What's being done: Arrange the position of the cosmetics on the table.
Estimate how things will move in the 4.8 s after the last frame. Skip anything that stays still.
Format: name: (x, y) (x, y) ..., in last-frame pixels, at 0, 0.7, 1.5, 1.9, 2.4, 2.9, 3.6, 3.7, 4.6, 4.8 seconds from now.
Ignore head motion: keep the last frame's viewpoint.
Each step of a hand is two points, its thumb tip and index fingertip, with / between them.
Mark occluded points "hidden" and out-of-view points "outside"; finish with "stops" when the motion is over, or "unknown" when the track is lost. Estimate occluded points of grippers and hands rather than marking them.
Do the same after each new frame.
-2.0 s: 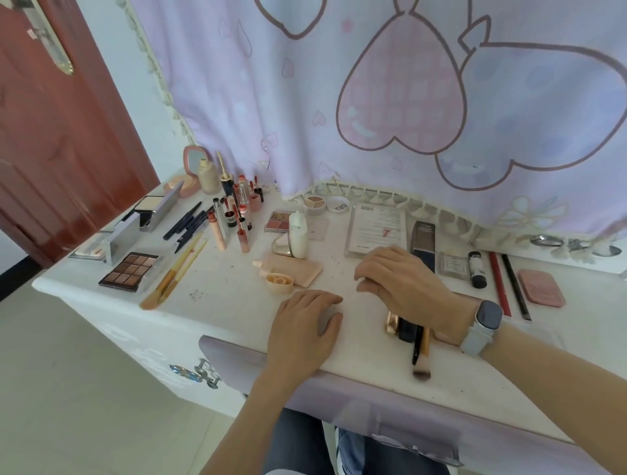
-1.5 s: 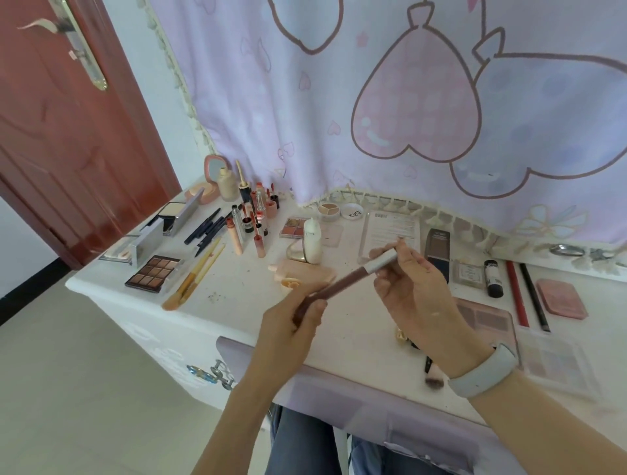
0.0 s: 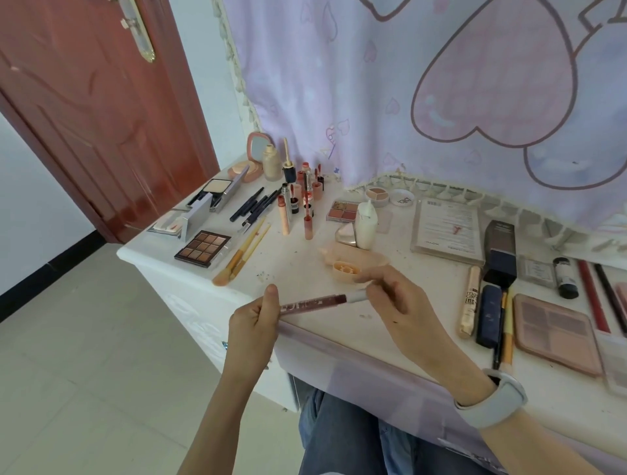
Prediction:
brown lip gloss tube: (312, 305) (246, 265) (270, 270) (267, 267) (258, 264) stops
lip gloss applicator with white handle: (359, 295) (377, 249) (319, 268) (299, 275) (285, 271) (279, 265) stops
left hand: (268, 284)/(261, 328) (240, 286)/(254, 309) (267, 282)/(259, 282) (255, 291)/(255, 283) (254, 288)/(249, 284) (246, 289)/(243, 282) (240, 291)/(241, 282) (239, 290)/(240, 280) (232, 290)/(236, 280) (267, 293)/(270, 279)
right hand: (369, 281)/(355, 280) (404, 265)/(392, 258) (340, 294)/(325, 297) (294, 303)/(291, 302) (274, 301)/(277, 303) (267, 300)/(264, 292) (275, 298)/(272, 287) (271, 295)/(265, 282) (268, 295)/(261, 276) (303, 300)/(299, 284)

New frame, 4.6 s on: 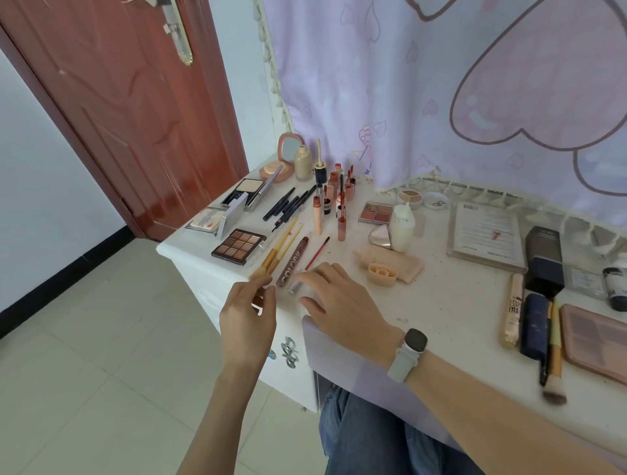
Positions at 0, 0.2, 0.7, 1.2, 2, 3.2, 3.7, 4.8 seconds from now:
gold mascara tube: (514, 304) (514, 304) (514, 304) (499, 307) (469, 314) (479, 311) (503, 288) (528, 259)
mascara wand with gold cap: (510, 335) (510, 335) hidden hidden (435, 323) (427, 307) (431, 303) (439, 289)
left hand: (268, 288)/(272, 278) (304, 292)/(308, 279) (454, 336)/(455, 327) (455, 335)/(454, 326) (407, 293)/(422, 320) (425, 321)/(432, 290) (404, 283)/(419, 303) (432, 295)/(426, 298)
right hand: (304, 295)/(297, 275) (342, 301)/(336, 285) (490, 331)/(483, 292) (490, 315)/(483, 308) (501, 296)/(481, 301) (492, 310)/(476, 297) (516, 290)/(514, 272) (520, 271)/(518, 253)

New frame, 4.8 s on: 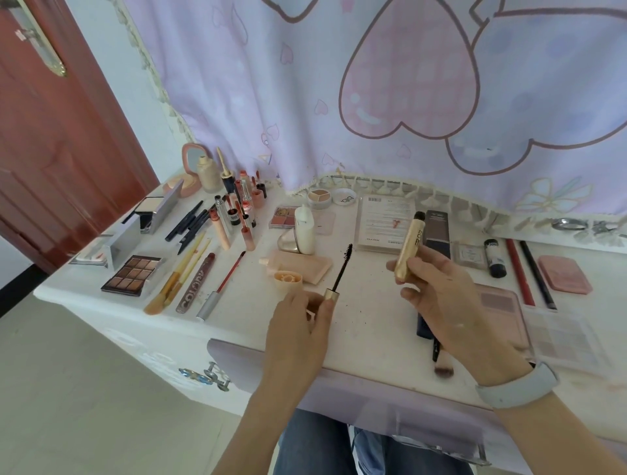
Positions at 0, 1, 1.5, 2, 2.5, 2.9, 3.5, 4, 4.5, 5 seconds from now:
gold mascara tube: (409, 246) (356, 295) (349, 294) stops
navy spray bottle: (425, 323) (425, 323) (425, 323) (426, 318) (411, 293) (367, 270) (319, 207) (325, 113) (276, 172) (272, 182)
navy bottle cap: hidden hidden hidden hidden hidden (335, 294) (289, 239) (224, 112) (229, 136) (230, 141)
left hand: (331, 295)/(328, 299) (337, 306)/(337, 291) (325, 312)/(327, 295) (318, 320)/(321, 313) (315, 316)/(318, 297) (350, 297)/(340, 267) (329, 227)/(327, 204) (230, 113)/(234, 102) (230, 143)/(236, 128) (231, 146)/(233, 132)
right hand: (405, 258)/(401, 241) (347, 318)/(345, 298) (380, 316)/(370, 294) (397, 325)/(382, 285) (382, 295)/(380, 270) (381, 239)/(343, 260) (330, 197)/(327, 204) (330, 140)/(319, 133) (278, 181)/(287, 181) (273, 195)/(280, 193)

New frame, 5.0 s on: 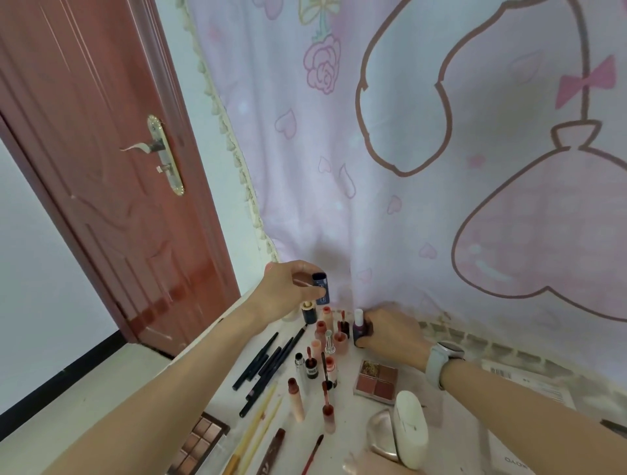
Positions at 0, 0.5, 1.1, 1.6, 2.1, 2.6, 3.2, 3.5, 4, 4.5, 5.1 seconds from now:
navy bottle cap: (320, 288) (317, 289) (375, 297) (417, 321) (379, 337) (376, 341) stops
yellow-handled powder brush: outside outside outside outside outside outside outside outside outside outside (307, 449)
left hand: (320, 291)/(324, 276) (317, 291)/(324, 276) (377, 304)/(361, 239) (374, 445)/(376, 407) outside outside outside outside outside outside outside
right hand: (358, 339)/(366, 337) (362, 337)/(375, 329) (377, 283)/(368, 294) (411, 322)/(411, 327) (378, 342)/(392, 348) (403, 329)/(405, 313) outside outside outside outside (302, 465)/(298, 470)

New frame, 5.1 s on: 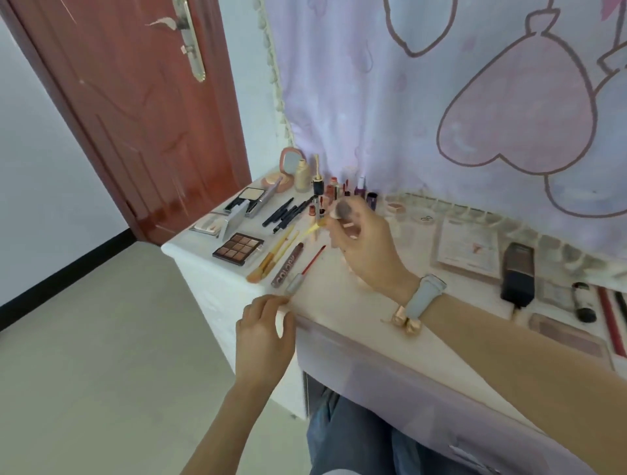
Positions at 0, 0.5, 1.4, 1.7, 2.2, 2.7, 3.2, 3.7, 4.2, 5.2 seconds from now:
yellow-handled powder brush: (327, 217) (277, 269) (276, 262) stops
thin black makeup brush: (514, 313) (514, 313) (514, 313) (493, 350) (458, 318) (302, 244) (289, 259) (284, 267) stops
pink contour palette with clear lid: (570, 339) (570, 339) (570, 339) (570, 339) (570, 339) (570, 339) (570, 339) (570, 339) (570, 339) (533, 325)
left hand: (287, 316)/(286, 301) (264, 314)/(262, 290) (381, 324)/(388, 311) (394, 338)/(379, 309) (389, 338)/(373, 319) (293, 316)/(283, 304) (280, 315)/(272, 301) (277, 314)/(273, 299) (422, 346)/(426, 331) (512, 295)/(536, 309)
right hand: (326, 218)/(325, 216) (279, 277)/(274, 275) (435, 297)/(415, 293) (506, 353)/(478, 337) (460, 310)/(456, 307) (309, 229)/(320, 211) (293, 233)/(304, 215) (306, 242)/(296, 236) (463, 305)/(446, 293) (511, 358)/(519, 297)

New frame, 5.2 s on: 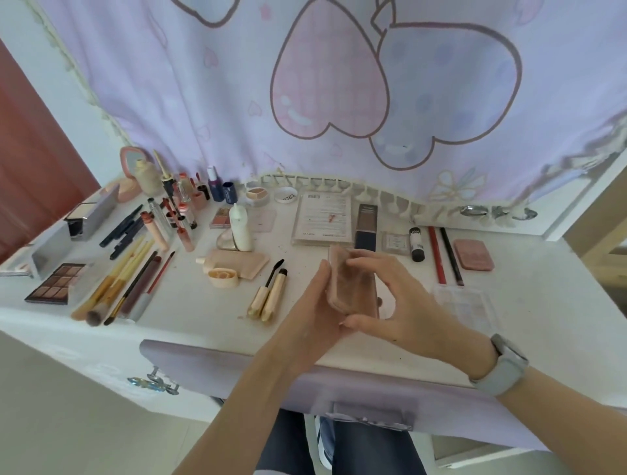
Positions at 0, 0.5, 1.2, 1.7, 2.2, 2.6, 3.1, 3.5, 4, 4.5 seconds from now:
pink contour palette with clear lid: (352, 284) (346, 291) (332, 292) (334, 305) (332, 321) (323, 322) stops
square foundation bottle: (366, 220) (366, 220) (366, 220) (366, 220) (366, 222) (363, 213) (316, 224) (302, 220) (274, 216) (276, 216)
black square cap: (365, 241) (365, 241) (365, 241) (365, 241) (364, 250) (377, 181) (323, 195) (344, 158) (340, 190) (310, 204)
left hand: (335, 260)/(368, 265) (321, 258)/(349, 277) (351, 309)/(329, 260) (351, 330)/(350, 272) (349, 352)/(345, 281) (349, 245)/(333, 202) (337, 217)/(326, 201) (325, 220)/(304, 189) (289, 217)/(283, 200) (284, 215)/(284, 171)
right hand: (340, 321)/(341, 261) (390, 251)/(379, 256) (383, 264)/(380, 267) (406, 236)/(393, 237) (375, 247)/(343, 241) (367, 196)/(366, 173) (310, 182)/(309, 185) (341, 136)/(337, 138) (340, 194)/(338, 181) (313, 213)/(309, 195)

